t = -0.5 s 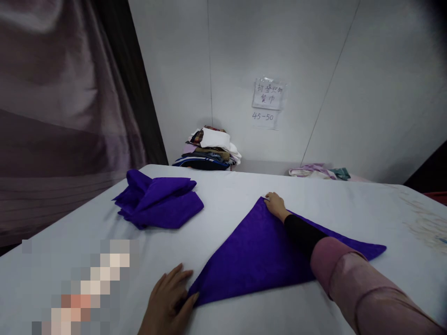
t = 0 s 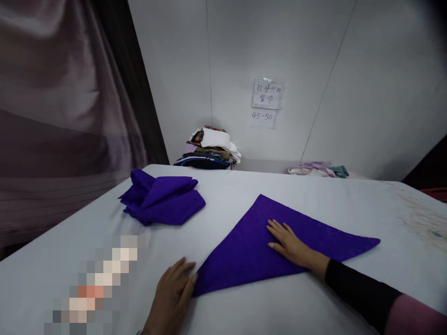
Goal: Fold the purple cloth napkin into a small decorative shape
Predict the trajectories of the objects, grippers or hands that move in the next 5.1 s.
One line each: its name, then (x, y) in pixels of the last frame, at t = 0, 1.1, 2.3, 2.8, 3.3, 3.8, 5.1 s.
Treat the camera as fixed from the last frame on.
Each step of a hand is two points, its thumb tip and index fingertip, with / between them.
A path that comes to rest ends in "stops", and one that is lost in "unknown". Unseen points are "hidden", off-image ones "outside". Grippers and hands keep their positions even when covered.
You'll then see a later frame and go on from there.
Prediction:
purple cloth napkin folded into a triangle: (267, 247) (267, 247) (269, 244) (268, 245) (274, 240) stops
left hand: (196, 279)/(198, 275) (200, 277)/(196, 282) (195, 276)/(199, 286) (196, 279)/(198, 293) (197, 279)/(195, 293) (198, 275)/(192, 288) unknown
right hand: (270, 245)/(265, 227) (277, 241)/(269, 227) (244, 221)/(243, 225) (245, 221)/(246, 225) (244, 235)/(240, 224) (286, 237)/(282, 223) (349, 247)/(346, 232)

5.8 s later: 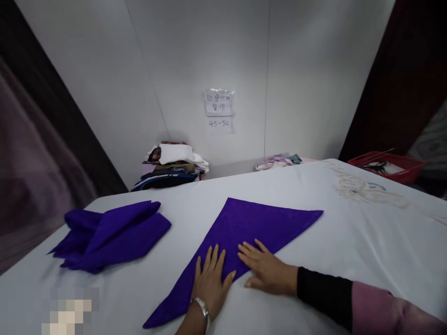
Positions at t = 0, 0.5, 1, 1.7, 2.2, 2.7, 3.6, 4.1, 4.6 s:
right hand: (247, 288)/(236, 254) (303, 229)/(300, 216) (268, 244)/(263, 225) (299, 233)/(294, 219) (259, 265)/(253, 242) (237, 294)/(232, 263) unknown

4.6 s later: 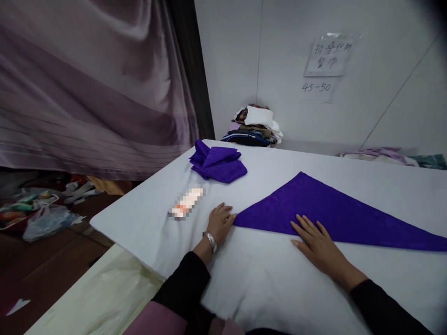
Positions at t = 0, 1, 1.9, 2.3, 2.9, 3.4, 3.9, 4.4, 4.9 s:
left hand: (235, 214)/(234, 223) (235, 215)/(235, 210) (266, 228)/(253, 209) (242, 215)/(232, 200) (269, 231)/(262, 211) (265, 231)/(261, 212) stops

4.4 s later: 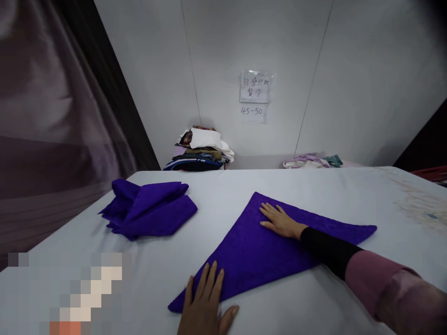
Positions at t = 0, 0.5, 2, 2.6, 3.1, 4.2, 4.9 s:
right hand: (261, 223)/(258, 208) (251, 210)/(251, 198) (345, 221)/(346, 210) (282, 261)/(275, 237) unknown

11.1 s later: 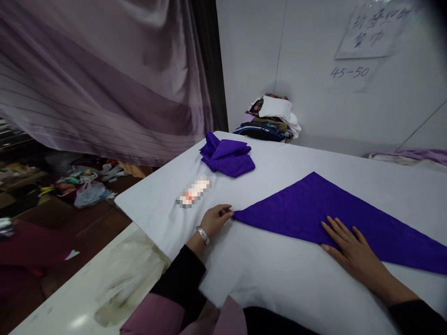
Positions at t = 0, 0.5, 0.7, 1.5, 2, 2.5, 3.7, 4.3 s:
left hand: (232, 212)/(232, 207) (233, 212)/(236, 209) (234, 211)/(237, 210) (233, 214)/(236, 208) (231, 216)/(237, 215) (236, 218)/(237, 219) (233, 215)/(231, 218) (226, 216)/(230, 217)

